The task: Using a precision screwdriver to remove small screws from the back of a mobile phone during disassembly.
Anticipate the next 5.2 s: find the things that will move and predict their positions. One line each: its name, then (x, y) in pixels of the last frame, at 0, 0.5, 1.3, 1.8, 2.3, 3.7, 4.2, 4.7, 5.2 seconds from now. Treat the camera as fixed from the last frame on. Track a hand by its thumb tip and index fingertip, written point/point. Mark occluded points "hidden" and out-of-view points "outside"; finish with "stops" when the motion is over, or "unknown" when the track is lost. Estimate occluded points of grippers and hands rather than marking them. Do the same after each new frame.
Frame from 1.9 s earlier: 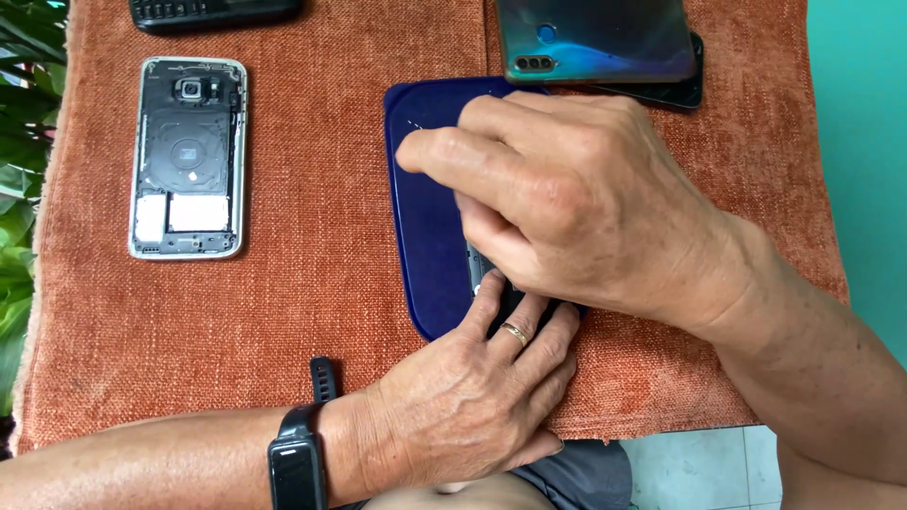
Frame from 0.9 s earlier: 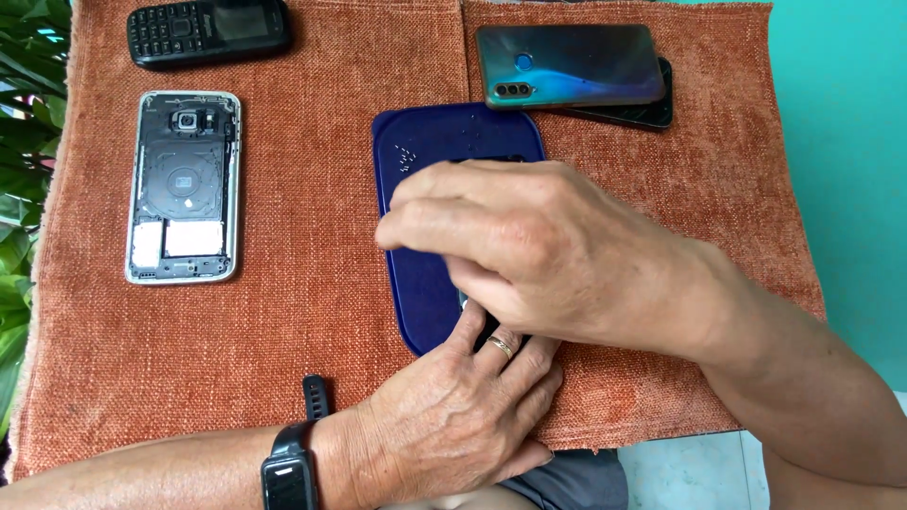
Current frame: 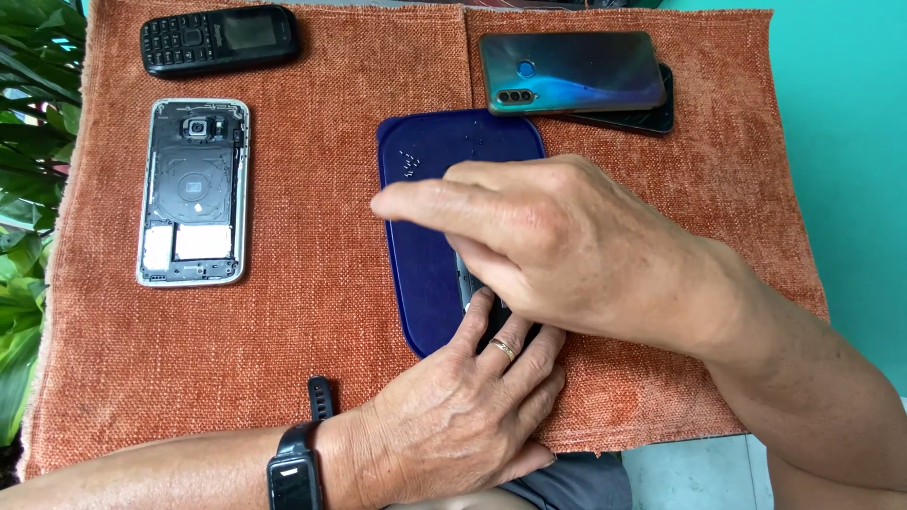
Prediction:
right hand: (452, 220)/(379, 202) (447, 224)/(372, 225) (462, 209)/(390, 213) (448, 213)/(388, 205) (440, 198)/(400, 173) (436, 208)/(403, 208) (449, 192)/(416, 189) (484, 217)/(395, 208) (427, 206)/(395, 198)

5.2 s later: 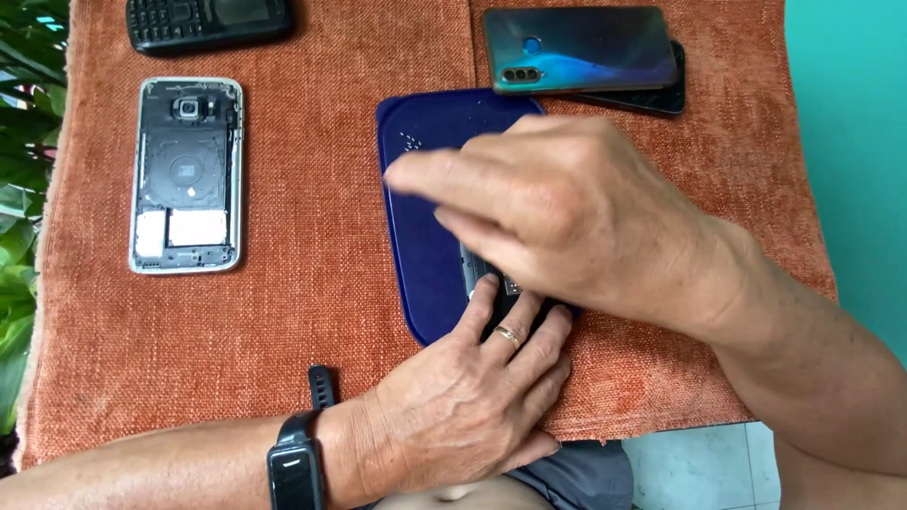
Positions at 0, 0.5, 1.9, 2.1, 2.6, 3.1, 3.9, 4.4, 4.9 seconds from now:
right hand: (431, 190)/(398, 180) (450, 183)/(403, 180) (457, 208)/(420, 217) (456, 205)/(414, 207) (488, 181)/(430, 186) (477, 191)/(399, 189) (454, 186)/(421, 197) (451, 158)/(457, 162) (459, 166)/(456, 192)

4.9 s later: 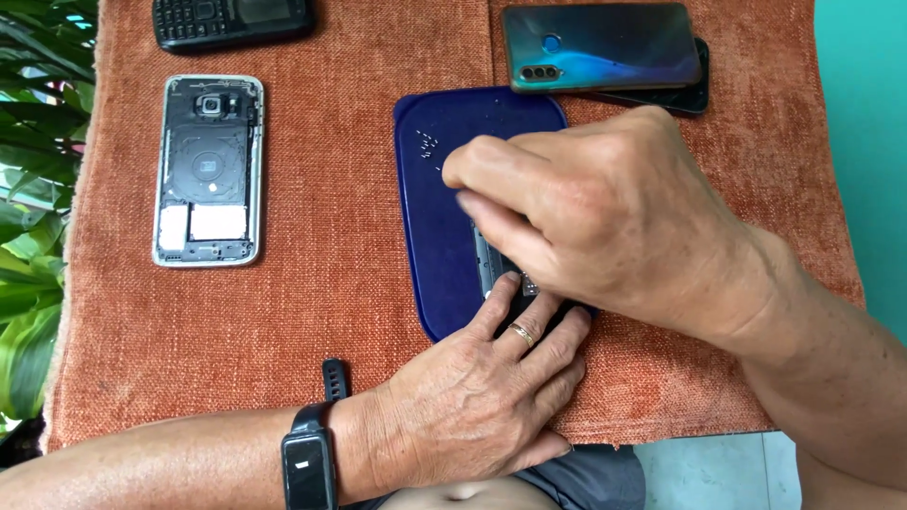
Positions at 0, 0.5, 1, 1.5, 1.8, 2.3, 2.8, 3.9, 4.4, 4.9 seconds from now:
left hand: (572, 442)/(582, 360) (575, 442)/(582, 357) (576, 444)/(581, 356) (576, 444)/(580, 353) (580, 411)/(579, 356) (573, 443)/(577, 347) stops
right hand: (481, 166)/(478, 192) (508, 180)/(441, 181) (478, 205)/(429, 197) (489, 219)/(420, 208) (521, 198)/(480, 161) (473, 195)/(425, 191) (465, 198)/(431, 174) (477, 175)/(445, 183) (479, 198)/(417, 191) (475, 189)/(419, 177)

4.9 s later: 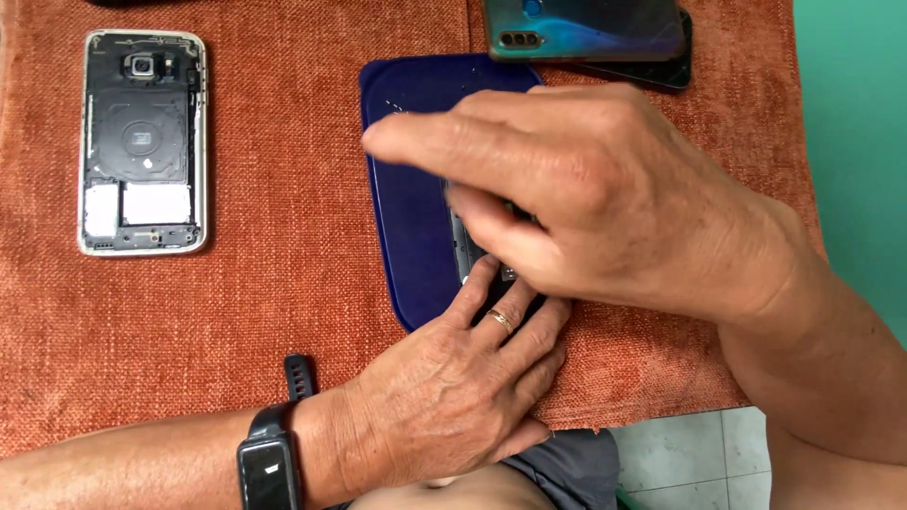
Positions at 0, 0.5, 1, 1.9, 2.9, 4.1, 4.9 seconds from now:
left hand: (553, 429)/(563, 338) (540, 460)/(586, 354) (527, 462)/(581, 340) (531, 460)/(567, 342) stops
right hand: (449, 160)/(384, 144) (432, 161)/(404, 145) (448, 160)/(388, 143) (431, 158)/(394, 121) (469, 173)/(380, 154) (444, 157)/(384, 137) (429, 150)/(385, 111)

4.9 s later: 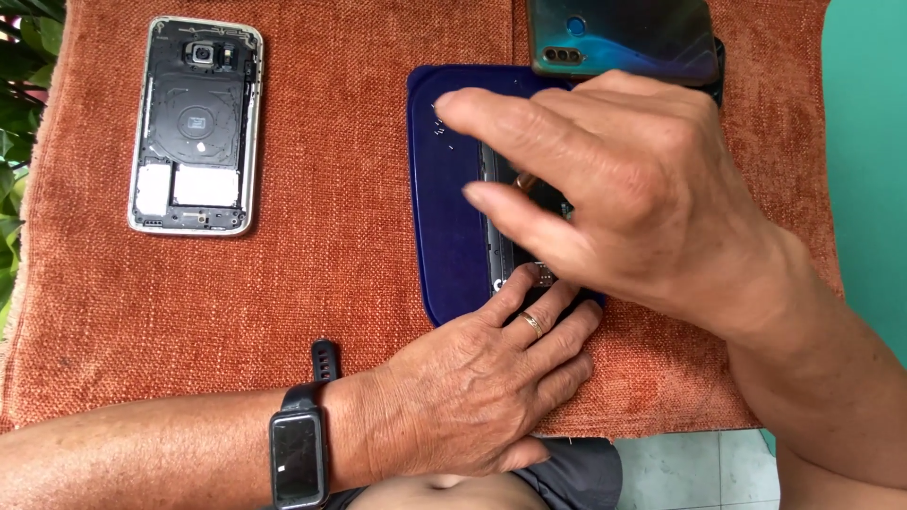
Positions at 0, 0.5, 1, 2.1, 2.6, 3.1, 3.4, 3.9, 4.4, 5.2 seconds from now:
left hand: (546, 465)/(589, 355) (547, 466)/(592, 357) (549, 469)/(591, 357) (552, 465)/(597, 358) (561, 452)/(600, 329) (562, 465)/(620, 324) (561, 458)/(620, 320) (562, 458)/(622, 322) (563, 459)/(626, 324) (565, 457)/(630, 353)
right hand: (484, 154)/(452, 114) (500, 151)/(454, 132) (485, 155)/(458, 129) (504, 172)/(458, 140) (534, 166)/(457, 135) (516, 150)/(456, 118) (507, 157)/(462, 124) (478, 148)/(467, 112) (492, 136)/(478, 118) (529, 177)/(447, 155)

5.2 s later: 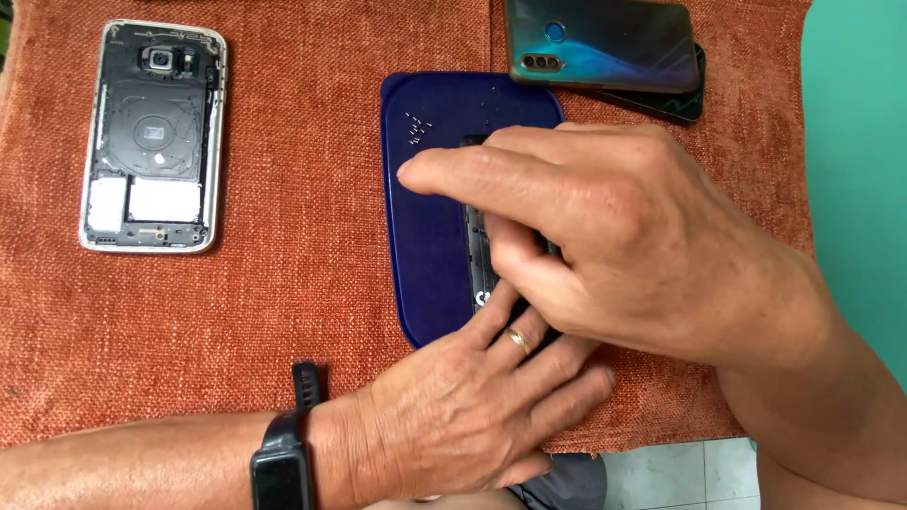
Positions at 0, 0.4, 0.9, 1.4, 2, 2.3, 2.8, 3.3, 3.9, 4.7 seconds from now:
gold precision screwdriver: hidden hidden (521, 187) (510, 186) (507, 189) (521, 187) (519, 107) (506, 110) (555, 128) (544, 137)
left hand: (545, 476)/(609, 369) (551, 474)/(597, 368) (551, 468)/(589, 368) (550, 468)/(582, 365) (552, 467)/(576, 364) (553, 466)/(579, 364) stops
right hand: (500, 193)/(410, 172) (467, 185)/(415, 162) (451, 168)/(445, 141) (477, 181)/(434, 131) (487, 181)/(437, 132) (483, 181)/(450, 135) (509, 91)/(488, 8) (500, 92)/(485, 10) (556, 73)/(537, 7) (536, 99)/(510, 37)

